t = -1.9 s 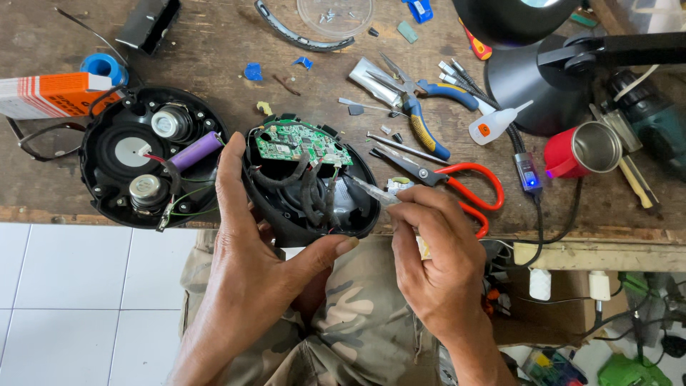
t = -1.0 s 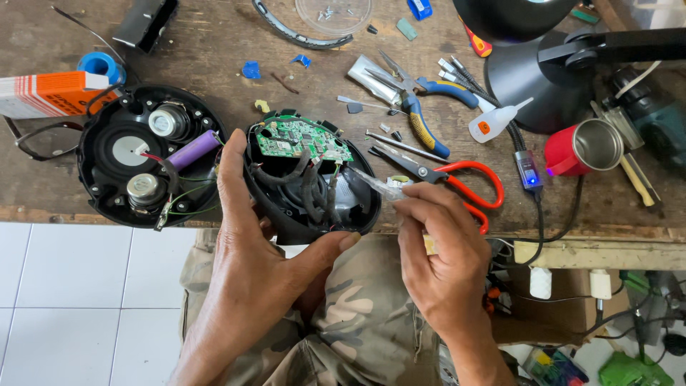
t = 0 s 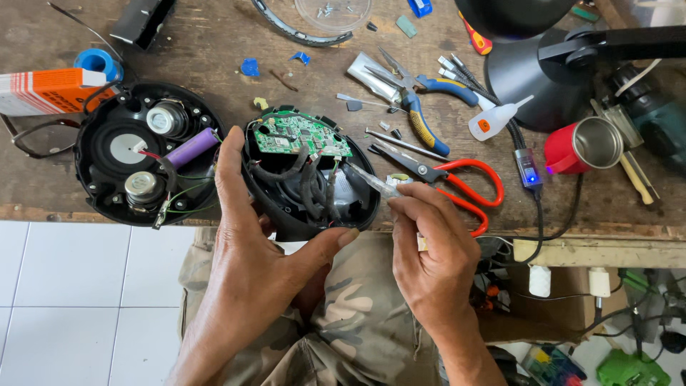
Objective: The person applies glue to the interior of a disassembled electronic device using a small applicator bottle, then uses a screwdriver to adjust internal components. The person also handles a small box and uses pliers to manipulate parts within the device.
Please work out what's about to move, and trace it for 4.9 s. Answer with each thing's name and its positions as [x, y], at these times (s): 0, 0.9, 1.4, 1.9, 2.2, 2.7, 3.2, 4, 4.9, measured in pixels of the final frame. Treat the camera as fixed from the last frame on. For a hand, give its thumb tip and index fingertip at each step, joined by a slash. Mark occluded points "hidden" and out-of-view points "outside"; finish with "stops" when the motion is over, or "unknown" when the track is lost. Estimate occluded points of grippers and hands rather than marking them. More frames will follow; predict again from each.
clear-handled screwdriver: [382, 187] [420, 153] [425, 152] stops
left hand: [346, 234]/[239, 132] [327, 230]/[226, 123] [343, 237]/[250, 116] [346, 237]/[253, 115] [348, 237]/[254, 116] [348, 235]/[257, 110] [342, 234]/[253, 112] [347, 233]/[250, 113] [323, 216]/[221, 123]
right hand: [399, 205]/[392, 202] [437, 178]/[429, 172] [391, 205]/[343, 170] [372, 198]/[345, 166] [369, 191]/[347, 170] [370, 194]/[349, 170] [382, 188]/[361, 161] [360, 159]/[343, 149] [397, 200]/[391, 175]

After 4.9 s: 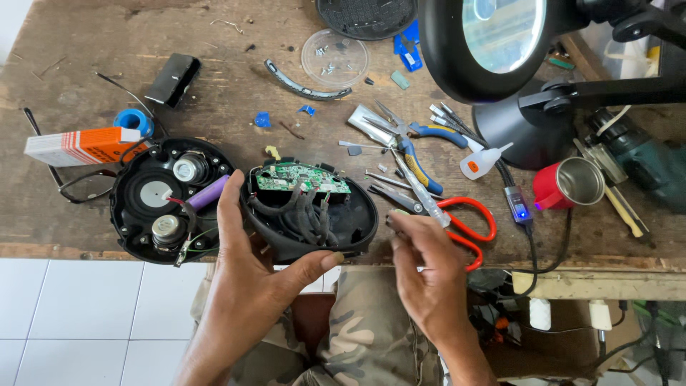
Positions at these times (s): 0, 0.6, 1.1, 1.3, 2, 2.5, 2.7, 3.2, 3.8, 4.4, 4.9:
black speaker housing with green circuit board: [308, 209] [312, 209] [327, 179] [335, 172] [339, 169] stops
small white glue bottle with orange label: [480, 163] [484, 163] [469, 182] [450, 185] [405, 161] [396, 159] [394, 161] [413, 160] [396, 163] [395, 163] [422, 164]
left hand: [329, 255]/[241, 174] [328, 257]/[252, 169] [340, 232]/[276, 143] [347, 225]/[283, 136] [350, 222]/[287, 132] stops
right hand: [396, 238]/[390, 216] [471, 171]/[499, 155] [457, 187]/[469, 170] [441, 199]/[443, 182] [408, 176]/[398, 158] [409, 175]/[391, 159] [410, 179]/[390, 162] [416, 175]/[408, 155] [411, 182]/[392, 163] [411, 182]/[390, 163] [422, 178]/[418, 159]

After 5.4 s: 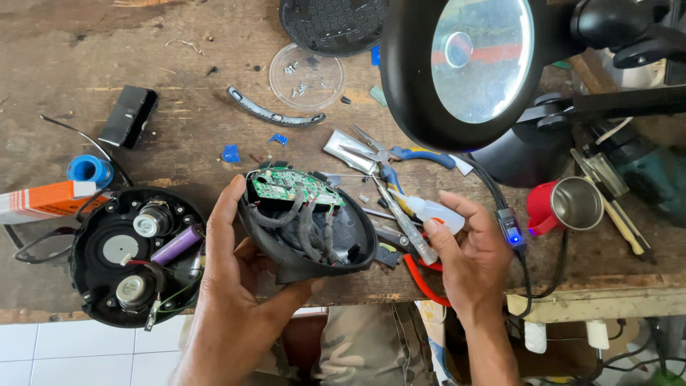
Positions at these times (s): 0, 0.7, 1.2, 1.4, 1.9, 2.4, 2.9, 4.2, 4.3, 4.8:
small white glue bottle with orange label: [435, 216] [422, 219] [422, 217] [421, 221] [377, 217] [371, 211] [431, 217] [382, 209] [387, 209] [377, 213]
right hand: [430, 225]/[443, 197] [419, 228]/[426, 206] [420, 228]/[424, 204] [419, 230]/[419, 209] [383, 226]/[373, 209] [388, 225]/[370, 203] [425, 231]/[429, 203] [381, 219]/[369, 197] [385, 219]/[378, 194] [378, 222]/[368, 202]

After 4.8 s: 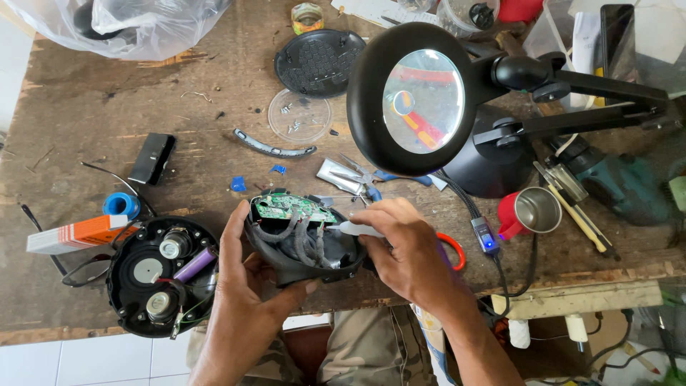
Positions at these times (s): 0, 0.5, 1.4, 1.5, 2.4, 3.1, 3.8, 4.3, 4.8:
black speaker housing with green circuit board: [303, 238] [303, 237] [303, 237] [303, 238] [303, 236] [305, 237] [304, 239] [291, 248] [285, 252]
small white glue bottle with orange label: [360, 228] [345, 229] [361, 230] [354, 230] [375, 231] [354, 228] [427, 220] [427, 190] [426, 192]
left hand: [316, 286]/[250, 206] [318, 286]/[253, 206] [318, 286]/[252, 205] [317, 286]/[251, 205] [316, 282]/[250, 202] [319, 284]/[252, 203] [317, 288]/[249, 208] [303, 300]/[232, 219] [300, 303]/[230, 223]
right hand: [361, 236]/[352, 220] [355, 231]/[340, 226] [361, 237]/[354, 223] [359, 239]/[353, 223] [375, 242]/[369, 225] [362, 235]/[351, 218] [415, 227]/[419, 205] [420, 198]/[430, 176] [387, 251]/[400, 226]

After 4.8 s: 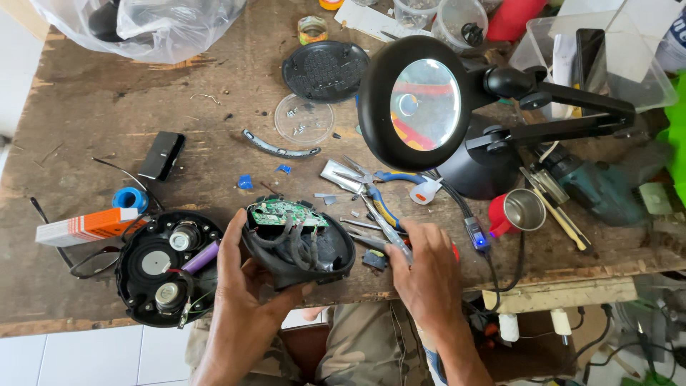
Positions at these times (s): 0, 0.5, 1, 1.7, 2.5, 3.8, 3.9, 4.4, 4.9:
black speaker housing with green circuit board: [297, 242] [295, 242] [299, 241] [301, 241] [301, 242] [309, 257] stops
clear-handled screwdriver: [391, 234] [401, 233] [385, 246] [361, 248] [369, 238] [369, 241] [368, 239] [362, 238] [362, 237]
left hand: [311, 290]/[245, 214] [308, 288]/[244, 216] [313, 289]/[248, 215] [313, 291]/[251, 216] [314, 291]/[250, 218] [312, 243]/[313, 234] [312, 242]/[312, 237] [313, 238]/[314, 242] [302, 239]/[314, 240]
right hand: [388, 247]/[401, 223] [399, 236]/[403, 216] [373, 252]/[373, 241] [351, 249]/[353, 240] [362, 234]/[363, 233] [353, 256]/[356, 236] stops

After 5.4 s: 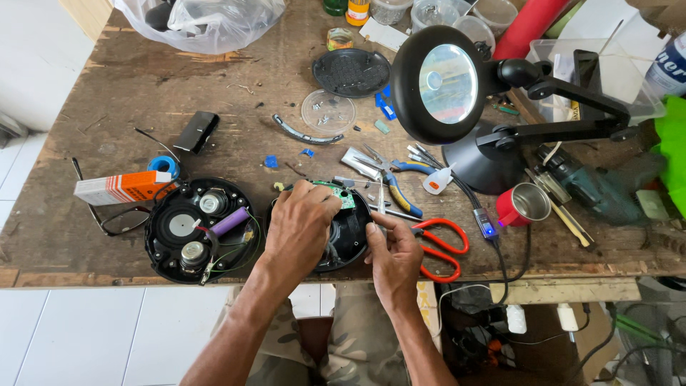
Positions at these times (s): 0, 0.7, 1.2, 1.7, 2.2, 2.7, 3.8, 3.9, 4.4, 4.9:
black speaker housing with green circuit board: [331, 227] [315, 235] [310, 229] [318, 229] [326, 238] [329, 240] stops
clear-handled screwdriver: [382, 210] [389, 210] [385, 211] [384, 211] [389, 224] [389, 221] [395, 233] [395, 233] [399, 239] [390, 241]
left hand: [321, 217]/[334, 215] [313, 232]/[317, 208] [256, 223]/[250, 198] [271, 261]/[253, 230] [277, 252]/[270, 216] [278, 246]/[271, 207] [272, 251]/[267, 236] [271, 252]/[275, 241] [278, 246]/[285, 227] [280, 240]/[281, 227]
right hand: [371, 226]/[372, 213] [374, 225]/[377, 208] [373, 227]/[373, 211] [366, 234]/[375, 209] [372, 249]/[390, 213] [377, 228]/[385, 204] [378, 254]/[393, 223] [378, 254]/[393, 226] [380, 257]/[395, 233] [372, 257]/[386, 231]

